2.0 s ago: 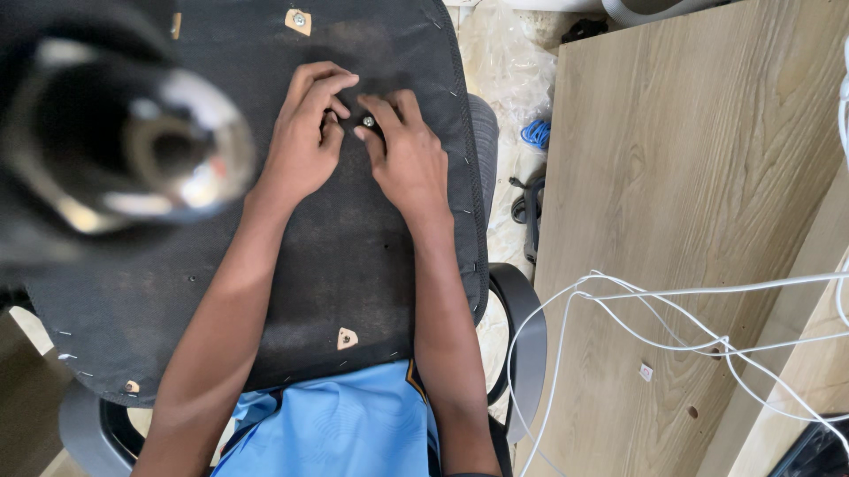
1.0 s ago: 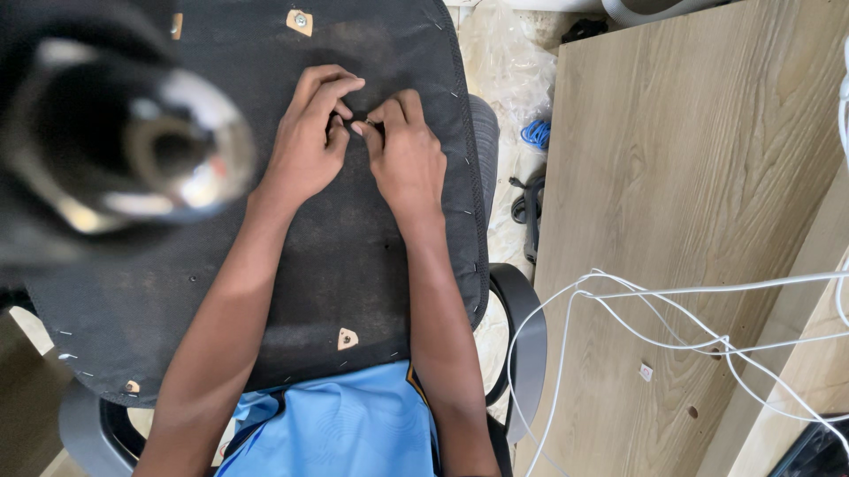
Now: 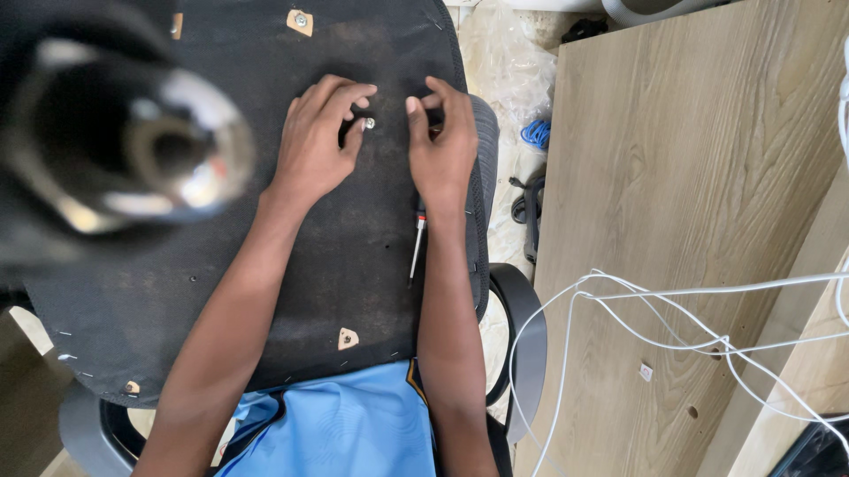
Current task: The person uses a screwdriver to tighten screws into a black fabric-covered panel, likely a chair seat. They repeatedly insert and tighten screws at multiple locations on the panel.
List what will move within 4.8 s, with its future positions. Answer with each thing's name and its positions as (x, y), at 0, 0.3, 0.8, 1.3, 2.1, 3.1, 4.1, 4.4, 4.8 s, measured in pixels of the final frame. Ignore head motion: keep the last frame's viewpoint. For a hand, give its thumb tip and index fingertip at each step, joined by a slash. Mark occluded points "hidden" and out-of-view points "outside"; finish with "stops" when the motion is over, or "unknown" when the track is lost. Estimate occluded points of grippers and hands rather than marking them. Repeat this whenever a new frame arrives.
black and red screwdriver: (422, 212) (421, 201) (421, 201) (408, 185) (392, 151) (471, 132) (425, 144) (420, 146) (412, 132)
left hand: (361, 126)/(373, 90) (383, 140)/(373, 92) (381, 145)/(377, 95) (383, 134)/(379, 99) (383, 131)/(395, 119) (375, 130)/(388, 114) (372, 128)/(373, 112) (371, 128)/(375, 98) (376, 131)/(378, 110)
right hand: (410, 100)/(430, 75) (428, 98)/(438, 83) (427, 102)/(434, 85) (453, 95)/(455, 78) (447, 114)/(462, 75) (534, 139)/(576, 124) (400, 136)/(471, 167) (392, 136)/(452, 157) (388, 130)/(441, 129)

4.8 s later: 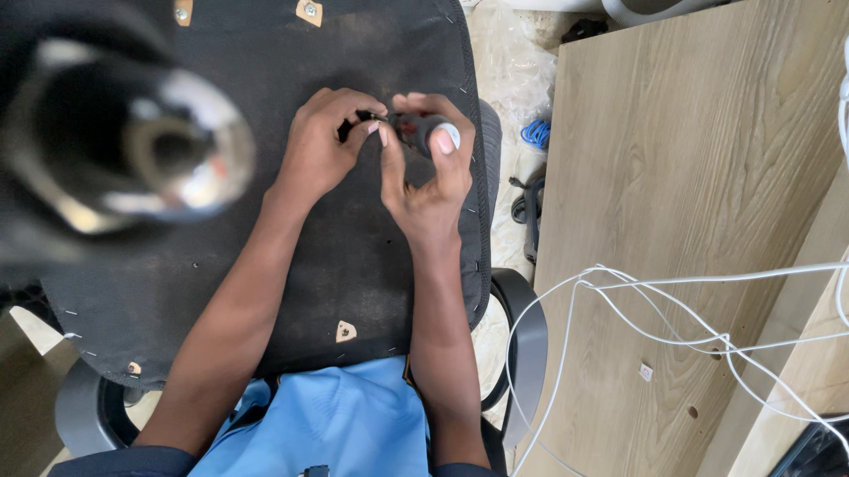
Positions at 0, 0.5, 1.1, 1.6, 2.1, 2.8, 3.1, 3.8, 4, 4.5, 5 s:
black and red screwdriver: (414, 129) (412, 120) (408, 123) (407, 129) (412, 123) (405, 130) (417, 142) (417, 161) stops
left hand: (378, 129)/(381, 108) (384, 129)/(384, 111) (373, 127)/(385, 104) (379, 124)/(383, 103) (381, 128)/(384, 108) (375, 128)/(387, 113) (379, 128)/(383, 104) (376, 132)/(394, 122) (386, 132)/(387, 111) (387, 123)/(390, 101) (384, 129)/(397, 105)
right hand: (390, 127)/(443, 124) (401, 129)/(443, 122) (394, 131)/(426, 119) (387, 134)/(426, 122) (402, 131)/(452, 115) (392, 135)/(435, 121) (413, 146)/(479, 149) (427, 106)/(454, 73) (416, 106)/(444, 75) (424, 103)/(451, 75) (425, 106)/(453, 75)

